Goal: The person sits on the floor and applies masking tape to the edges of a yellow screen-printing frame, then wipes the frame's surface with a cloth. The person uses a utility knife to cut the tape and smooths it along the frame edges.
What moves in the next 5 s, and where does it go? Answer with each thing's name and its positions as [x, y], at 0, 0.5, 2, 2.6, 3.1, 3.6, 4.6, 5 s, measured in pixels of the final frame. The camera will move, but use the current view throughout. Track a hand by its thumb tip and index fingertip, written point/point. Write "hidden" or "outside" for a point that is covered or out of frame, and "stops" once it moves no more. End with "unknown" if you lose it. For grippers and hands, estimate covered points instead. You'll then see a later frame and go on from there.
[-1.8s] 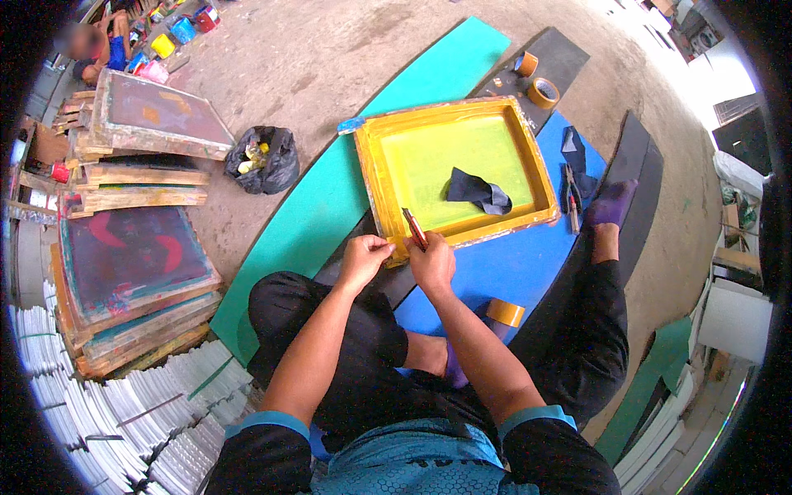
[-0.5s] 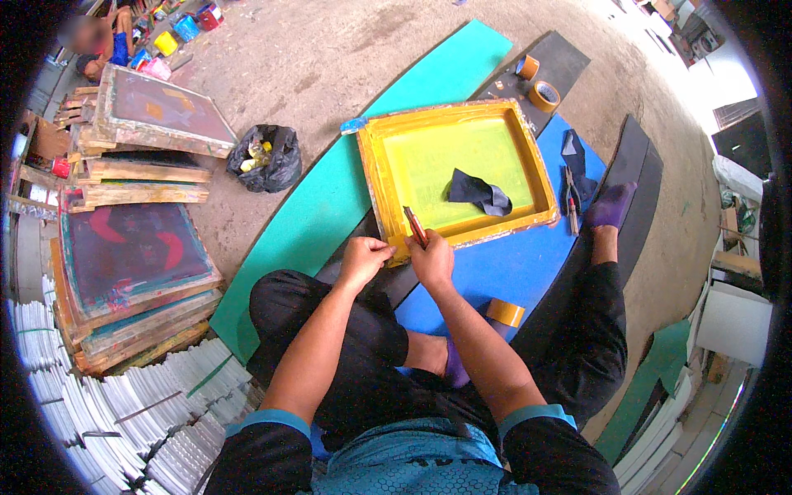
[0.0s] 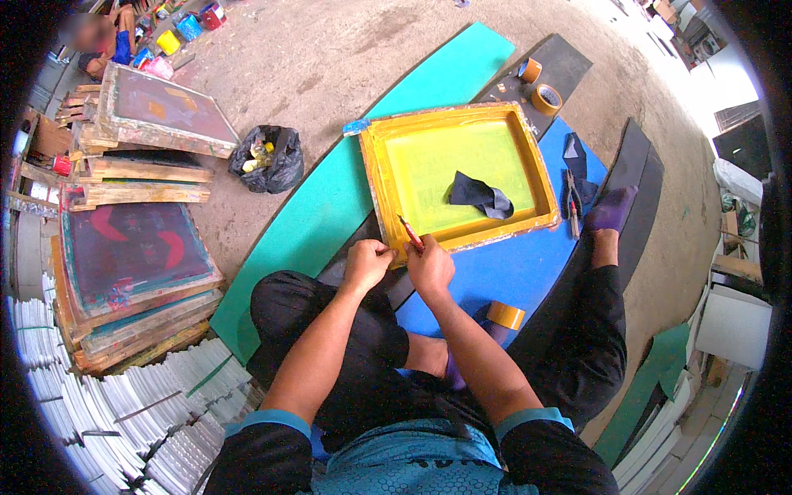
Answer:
red utility knife: [413, 236] [411, 239] [423, 242] [433, 246] [428, 242] [424, 240] [470, 243] [489, 277]
left hand: [394, 250]/[388, 254] [395, 252]/[388, 256] [399, 252]/[381, 259] [403, 252]/[384, 256] [401, 245]/[385, 249] [402, 248]/[388, 248] [405, 270]/[398, 242] [394, 269]/[395, 240]
right hand: [407, 245]/[421, 248] [407, 247]/[421, 251] [415, 247]/[433, 245] [426, 252]/[439, 244] [443, 246]/[435, 239] [437, 236]/[427, 234] [487, 252]/[477, 240] [499, 288]/[494, 273]

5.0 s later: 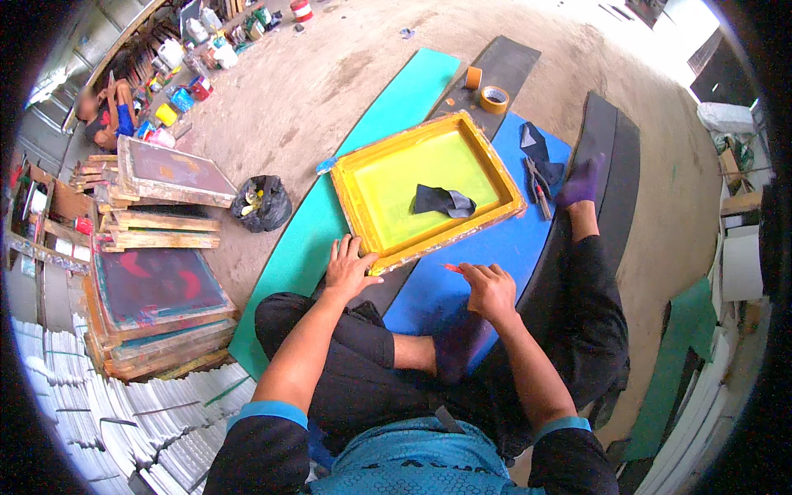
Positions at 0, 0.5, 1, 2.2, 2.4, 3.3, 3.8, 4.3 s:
red utility knife: [457, 269] [460, 266] [479, 253] [519, 242] [530, 220] [531, 197] stops
roll of brown tape: [478, 302] [478, 302] [478, 302] [500, 250] [522, 216] [550, 173] stops
dark grey cloth: [443, 202] [443, 202] [443, 202] [443, 202] [443, 202] [442, 206] [418, 227] [399, 222]
left hand: [380, 282]/[376, 255] [382, 278]/[378, 255] [389, 276]/[377, 253] [503, 257]/[474, 226] [495, 250]/[467, 218] [418, 279]/[411, 261] [410, 223]/[422, 230] [396, 210]/[391, 217]
right hand: [474, 279]/[464, 266] [475, 279]/[468, 263] [484, 265]/[486, 257] [509, 252]/[510, 245] [519, 228]/[526, 225] [464, 204]/[474, 193] [425, 224]/[430, 236] [413, 239]/[411, 242]

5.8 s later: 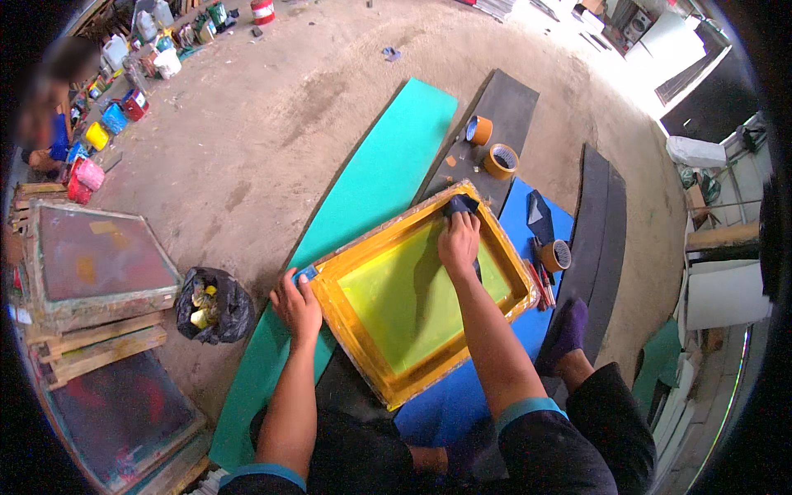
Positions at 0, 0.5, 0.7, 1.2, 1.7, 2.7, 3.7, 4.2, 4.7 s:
dark grey cloth: [462, 208] [473, 193] [464, 222] [467, 223] [449, 196] [369, 268] [367, 279] [357, 267] [367, 290]
right hand: [449, 222]/[454, 217] [473, 212]/[477, 204] [438, 222]/[444, 217] [431, 229]/[438, 223] [434, 220]/[438, 216] [342, 293]/[338, 282] [355, 308]/[349, 300] [343, 293]/[339, 282] [352, 316]/[352, 313]

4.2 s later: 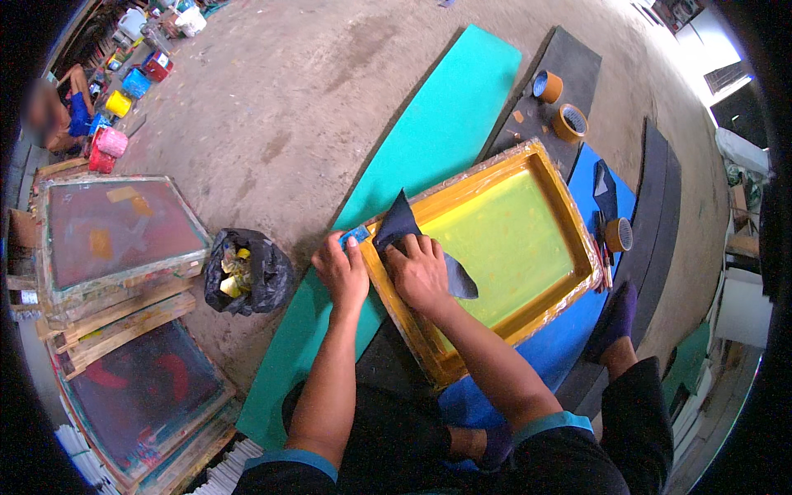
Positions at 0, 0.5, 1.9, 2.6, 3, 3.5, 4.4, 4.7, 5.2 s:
dark grey cloth: [415, 236] [423, 262] [411, 269] [449, 320] [452, 327] [431, 301] [399, 233] [406, 237] [471, 201]
right hand: [396, 264]/[391, 251] [404, 290]/[404, 286] [414, 295]/[414, 293] [441, 342]/[442, 341] [450, 354]/[449, 350] [438, 329]/[434, 324] [403, 262]/[400, 258] [402, 262]/[397, 257] [465, 216]/[461, 208]

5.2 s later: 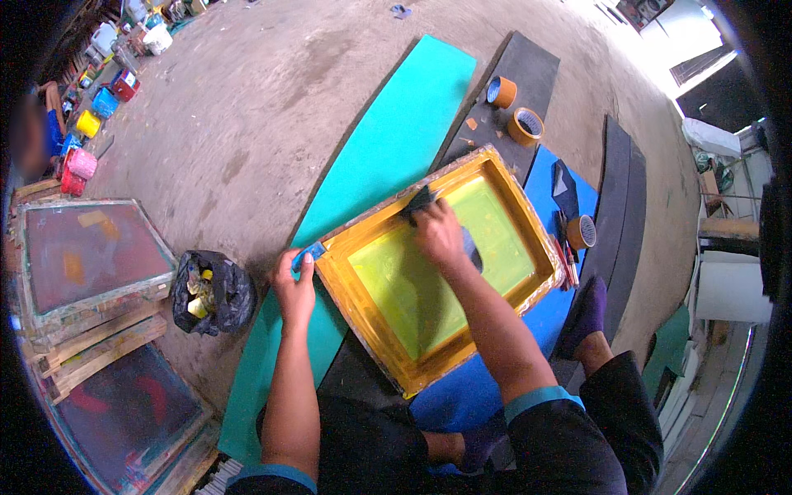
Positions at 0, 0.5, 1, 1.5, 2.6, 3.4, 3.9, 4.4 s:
dark grey cloth: [431, 210] [450, 198] [467, 200] [492, 170] [518, 199] [538, 238] [544, 254] [524, 273]
left hand: [311, 254]/[307, 252] [307, 255]/[302, 254] [309, 254]/[303, 251] [306, 254]/[301, 253] [305, 252]/[299, 251] [329, 262]/[279, 252] [329, 262]/[285, 252] [332, 260]/[289, 251]
right hand: [425, 225]/[421, 218] [449, 209]/[443, 204] [446, 215]/[448, 210] [484, 190]/[487, 190] [503, 226]/[506, 228] [515, 261]/[519, 262] [516, 280]/[519, 280] [498, 306]/[502, 305]

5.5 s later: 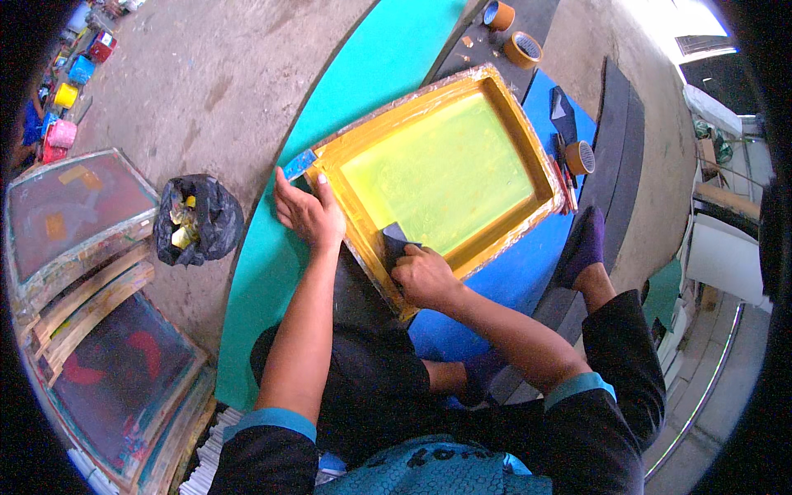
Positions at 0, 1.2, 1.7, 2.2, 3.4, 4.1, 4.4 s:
dark grey cloth: [397, 246] [395, 253] [392, 246] [389, 256] [455, 236] [526, 242] [494, 236]
right hand: [408, 284]/[408, 281] [415, 281]/[419, 280] [413, 280]/[414, 277] [410, 279]/[410, 274] [465, 269]/[460, 262] [557, 230]/[559, 236] [495, 245]/[500, 240]

